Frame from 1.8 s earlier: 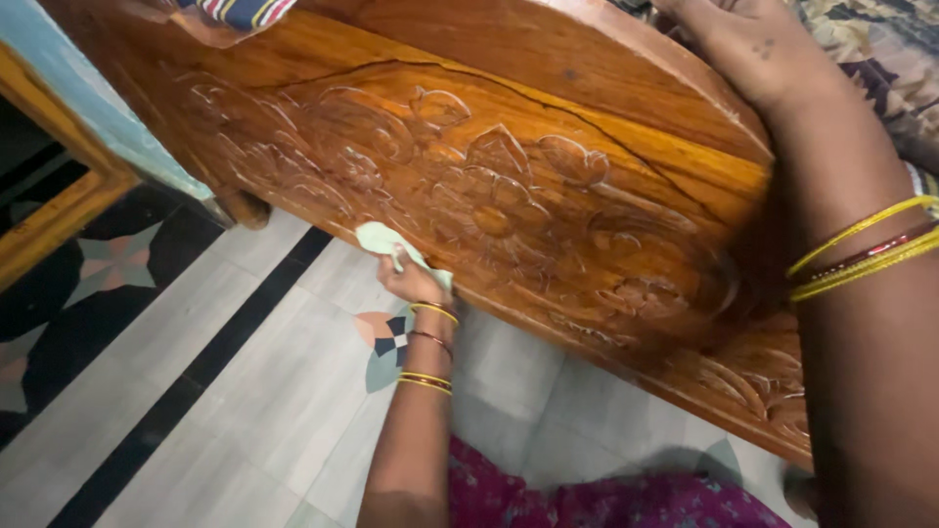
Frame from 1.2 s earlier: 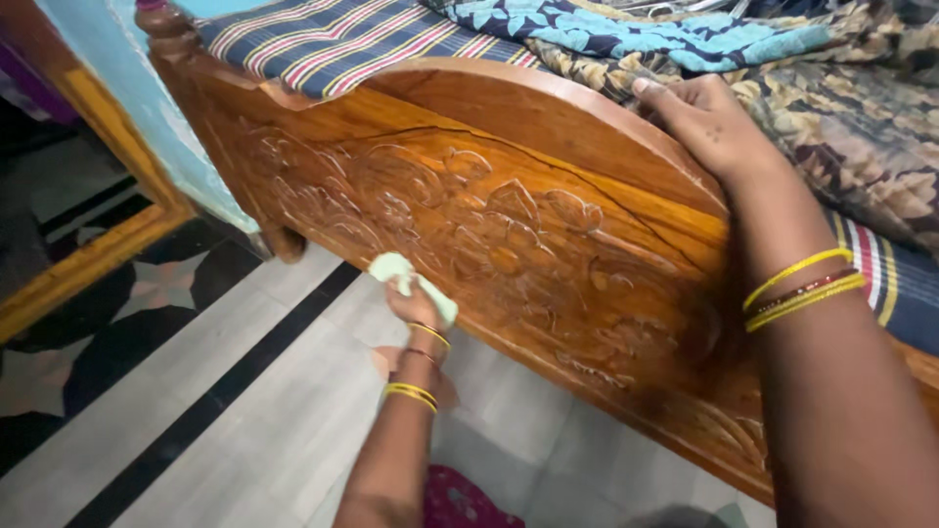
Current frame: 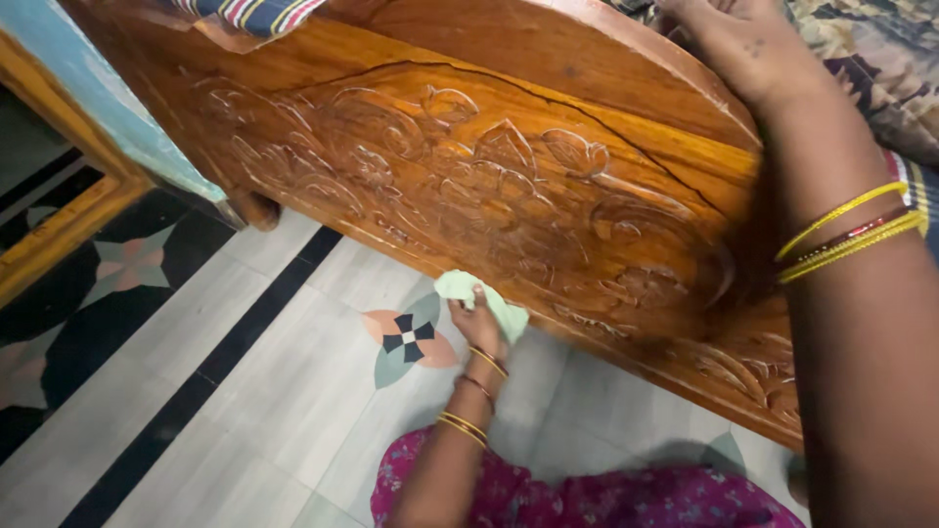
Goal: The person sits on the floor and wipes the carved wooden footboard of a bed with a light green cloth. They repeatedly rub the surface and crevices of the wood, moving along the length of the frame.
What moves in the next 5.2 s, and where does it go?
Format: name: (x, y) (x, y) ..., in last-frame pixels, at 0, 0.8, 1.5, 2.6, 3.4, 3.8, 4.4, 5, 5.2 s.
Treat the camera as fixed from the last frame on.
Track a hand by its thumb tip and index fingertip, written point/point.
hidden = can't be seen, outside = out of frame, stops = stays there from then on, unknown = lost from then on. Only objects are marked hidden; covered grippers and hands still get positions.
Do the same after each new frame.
light green cloth: (484, 299) (316, 215) (349, 235) (578, 412) (721, 164) (744, 149) (728, 275) (704, 294) (722, 325)
left hand: (474, 285)/(460, 278) (312, 208)/(303, 206) (353, 226)/(347, 227) (555, 397)/(580, 364) outside/(566, 9) outside outside outside outside
right hand: outside/(672, 24) (668, 5)/(677, 18) outside/(677, 4) (612, 427)/(622, 375) (669, 152)/(740, 103) (592, 29)/outside (709, 294)/(726, 261) (688, 313)/(696, 290) (699, 344)/(719, 322)

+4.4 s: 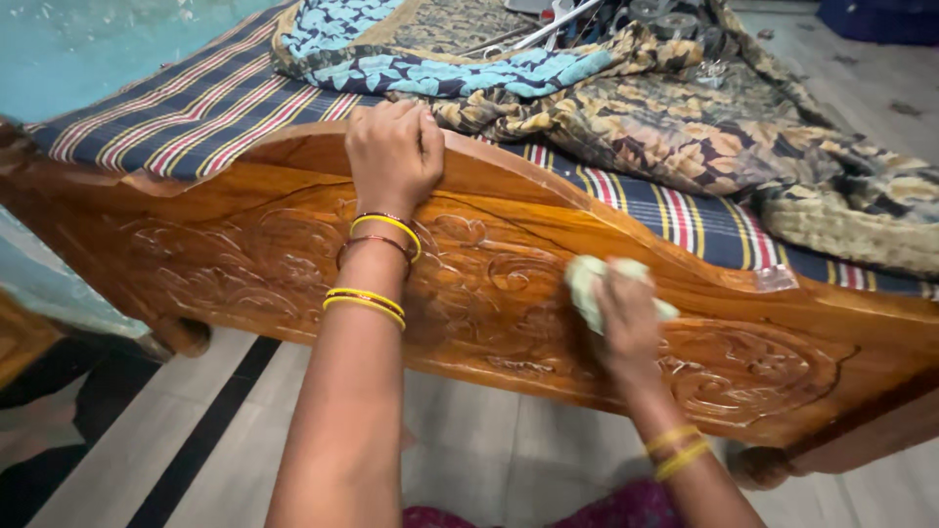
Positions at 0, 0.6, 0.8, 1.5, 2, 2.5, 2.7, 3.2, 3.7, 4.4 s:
light green cloth: (599, 287) (587, 305) (611, 326) (803, 367) (691, 314) (695, 346) (606, 335) (715, 348) (767, 355) (683, 362)
left hand: (431, 113)/(426, 126) (435, 118)/(431, 124) (433, 115)/(429, 121) (410, 118)/(411, 123) (404, 118)/(405, 123) stops
right hand: (593, 305)/(592, 277) (582, 323)/(578, 303) (602, 347)/(606, 325) (770, 379)/(799, 358) (707, 343)/(709, 314) (669, 357)/(696, 338) (627, 364)/(631, 331) (716, 376)/(742, 349) (758, 377)/(772, 350) (686, 385)/(702, 355)

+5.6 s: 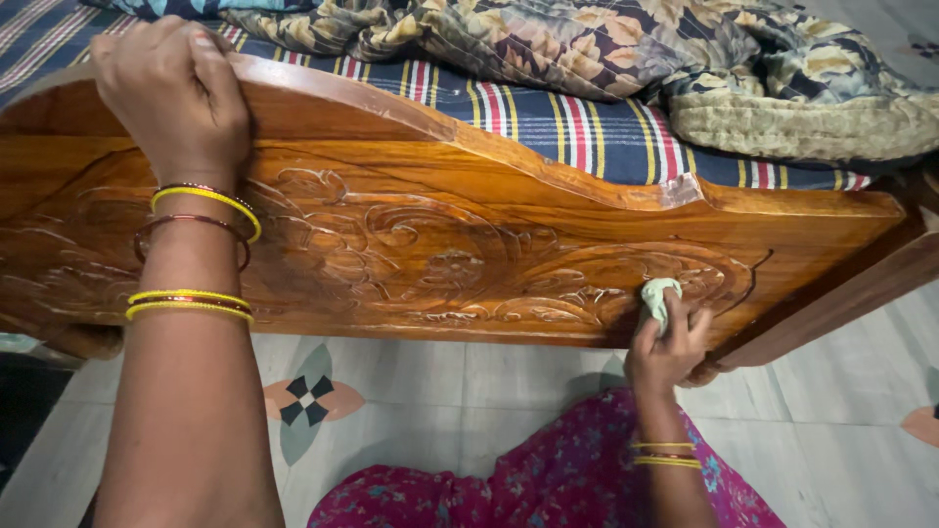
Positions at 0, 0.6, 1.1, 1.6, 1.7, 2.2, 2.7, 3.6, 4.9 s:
light green cloth: (659, 299) (575, 343) (579, 343) (588, 332) (568, 354) (566, 275) (613, 301) (572, 314) (508, 354)
right hand: (652, 319)/(659, 288) (587, 333)/(606, 305) (589, 327)/(616, 304) (594, 325)/(635, 304) (578, 340)/(614, 317) (556, 299)/(566, 277) (619, 298)/(624, 276) (571, 337)/(580, 314) (515, 365)/(512, 338)

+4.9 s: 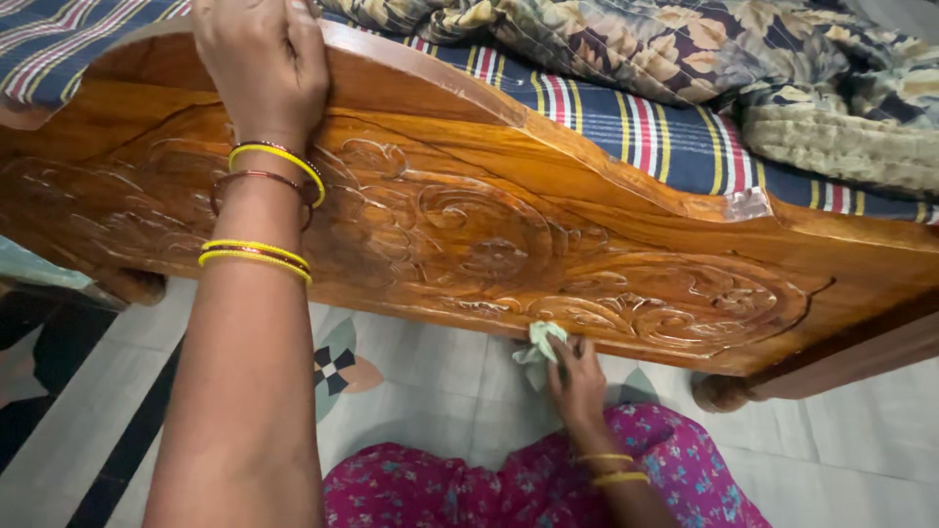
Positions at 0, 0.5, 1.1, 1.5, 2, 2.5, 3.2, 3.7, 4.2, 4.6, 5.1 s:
light green cloth: (541, 348) (473, 333) (480, 347) (454, 328) (477, 355) (442, 352) (177, 203) (369, 179) (350, 178) (227, 206) (438, 276)
left hand: (291, 22)/(293, 31) (299, 21)/(302, 31) (305, 21)/(303, 30) (310, 22)/(303, 34) (299, 40)/(300, 20) (376, 377)/(380, 352) (177, 200)/(127, 199) (386, 192)/(388, 174) (367, 208)/(346, 185) (263, 229)/(241, 210) (457, 305)/(473, 288)
right hand: (547, 360)/(548, 332) (485, 355)/(483, 323) (488, 350)/(495, 312) (461, 342)/(462, 307) (494, 353)/(485, 321) (458, 300)/(432, 284) (350, 15)/(376, 20) (399, 13)/(417, 25) (392, 22)/(409, 53) (393, 26)/(411, 51) (402, 29)/(416, 51)

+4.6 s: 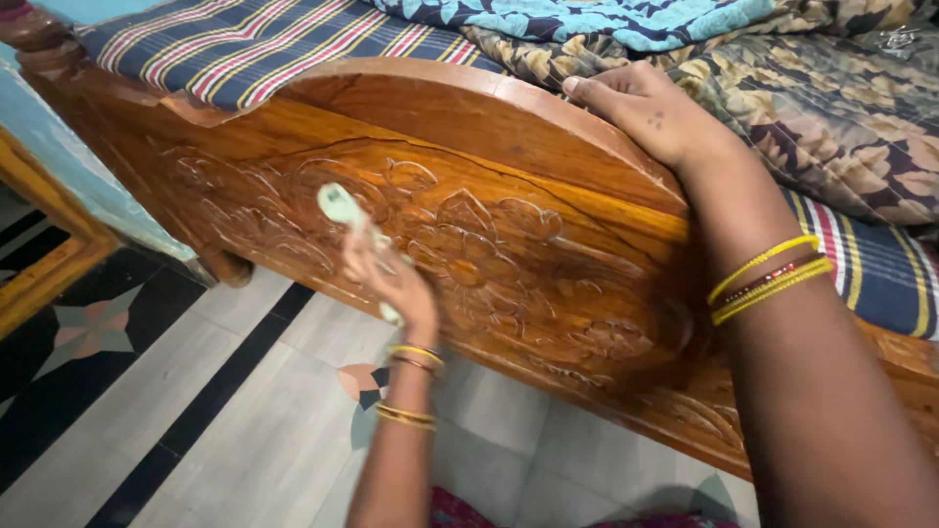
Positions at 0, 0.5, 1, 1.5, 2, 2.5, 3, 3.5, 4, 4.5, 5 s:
light green cloth: (352, 223) (531, 330) (349, 305) (572, 360) (406, 309) (279, 285) (458, 354) (295, 171) (443, 166) (250, 133) (406, 203)
left hand: (379, 251)/(363, 228) (543, 365)/(566, 352) (374, 303)/(366, 286) (583, 394)/(596, 390) (415, 340)/(422, 332) (320, 309)/(307, 290) (431, 328)/(437, 324) (316, 166)/(294, 145) (491, 207)/(500, 193) (288, 156)/(269, 137) (453, 213)/(447, 196)
right hand: (576, 89)/(578, 111) (583, 92)/(580, 112) (572, 95)/(576, 122) (589, 89)/(596, 93) (579, 94)/(581, 114) (573, 100)/(571, 119) (582, 98)/(583, 120) (588, 101)/(581, 108) (592, 100)/(593, 105) (584, 107)/(577, 113) (591, 107)/(587, 111)

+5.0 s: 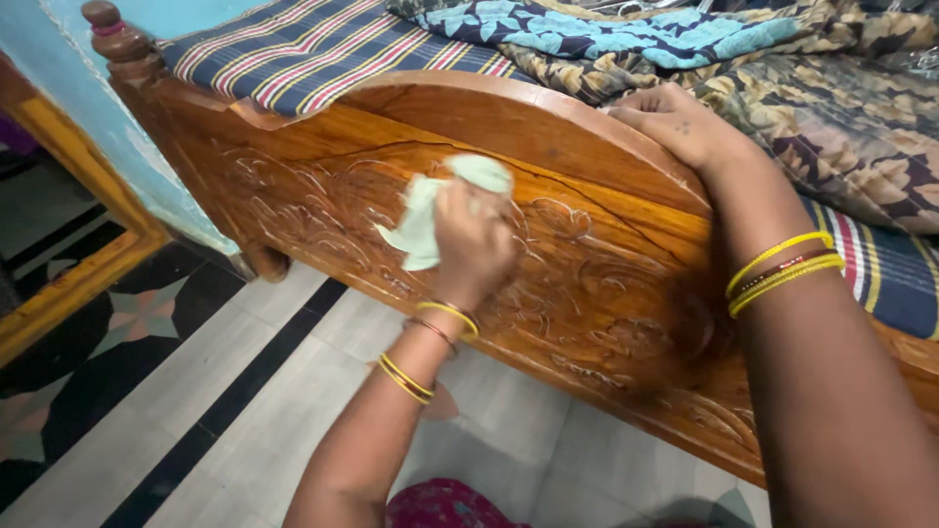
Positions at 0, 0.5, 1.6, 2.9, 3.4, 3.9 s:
light green cloth: (437, 205) (323, 212) (464, 264) (511, 235) (432, 158) (436, 243)
left hand: (481, 215)/(475, 199) (341, 206)/(338, 203) (503, 274)/(498, 264) (539, 239)/(523, 220) (473, 189)/(477, 189) (464, 267)/(469, 262)
right hand: (615, 118)/(611, 121) (605, 120)/(600, 122) (600, 117)/(589, 114) (598, 117)/(585, 111) (600, 120)/(585, 116) (602, 120)/(590, 117)

